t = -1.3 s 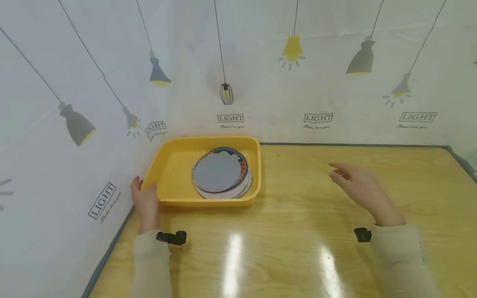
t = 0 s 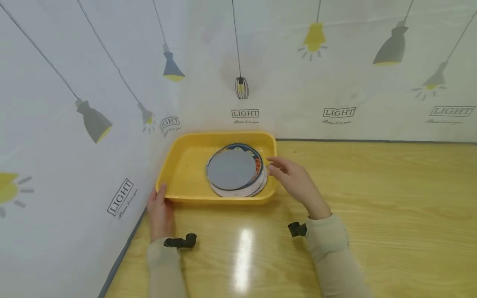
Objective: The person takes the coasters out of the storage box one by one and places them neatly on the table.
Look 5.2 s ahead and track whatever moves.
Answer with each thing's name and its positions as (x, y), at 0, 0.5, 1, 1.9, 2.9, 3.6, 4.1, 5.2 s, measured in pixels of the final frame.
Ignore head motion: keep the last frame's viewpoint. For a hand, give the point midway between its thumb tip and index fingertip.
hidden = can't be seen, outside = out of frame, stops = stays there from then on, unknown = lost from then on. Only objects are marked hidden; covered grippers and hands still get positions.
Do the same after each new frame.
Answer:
plain gray round coaster: (231, 169) (231, 169) (231, 169) (229, 171) (225, 178) (225, 176) (225, 173) (242, 161)
right hand: (266, 163) (251, 161) (247, 158) (246, 159) (239, 173) (241, 166) (241, 162) (265, 157)

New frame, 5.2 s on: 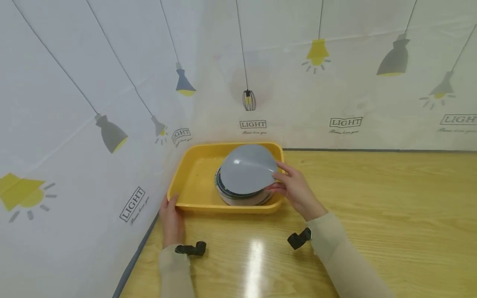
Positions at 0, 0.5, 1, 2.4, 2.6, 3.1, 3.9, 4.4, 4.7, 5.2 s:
plain gray round coaster: (249, 169) (260, 172) (271, 167) (313, 156) (325, 154) (353, 155) (373, 165) (362, 170) (361, 173) (374, 172)
right hand: (272, 166) (284, 169) (297, 167) (336, 162) (347, 162) (373, 165) (389, 176) (382, 177) (383, 178) (396, 180)

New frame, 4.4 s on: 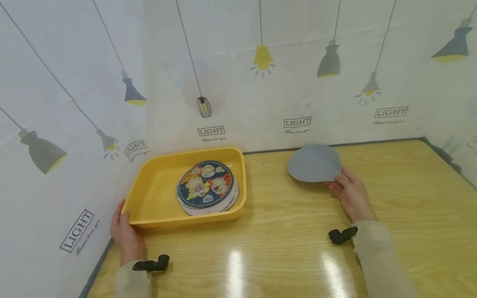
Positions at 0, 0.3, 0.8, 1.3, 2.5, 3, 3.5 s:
plain gray round coaster: (315, 164) (313, 167) (324, 165) (347, 159) (398, 158) (400, 158) (405, 158)
right hand: (331, 168) (331, 169) (342, 170) (363, 167) (407, 170) (409, 169) (414, 167)

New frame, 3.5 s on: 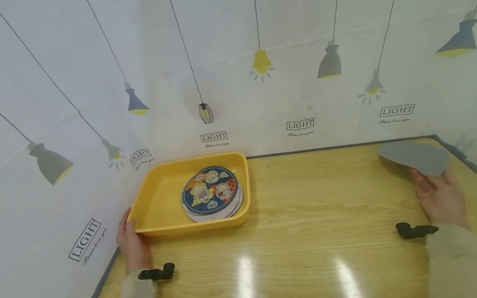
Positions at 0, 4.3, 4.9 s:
plain gray round coaster: (414, 156) hidden (406, 168)

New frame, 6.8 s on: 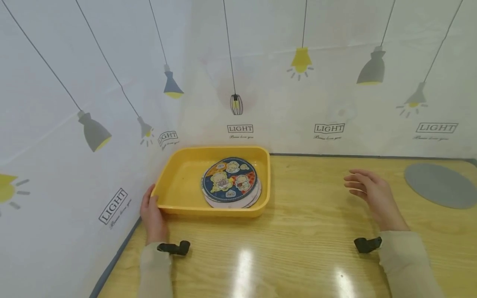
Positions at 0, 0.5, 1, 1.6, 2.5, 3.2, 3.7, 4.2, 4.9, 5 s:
right hand: (349, 171) (333, 167) (317, 165) (304, 163) (293, 161) (274, 164) (270, 167) (263, 171) (254, 170) (254, 170)

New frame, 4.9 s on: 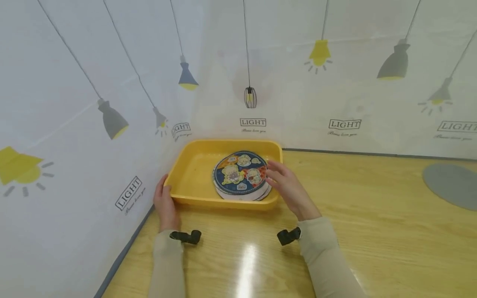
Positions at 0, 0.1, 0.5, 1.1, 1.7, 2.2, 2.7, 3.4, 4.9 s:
right hand: (267, 164) (267, 164) (269, 162) (256, 161) (251, 163) (245, 172) (246, 175) (249, 180) (249, 171)

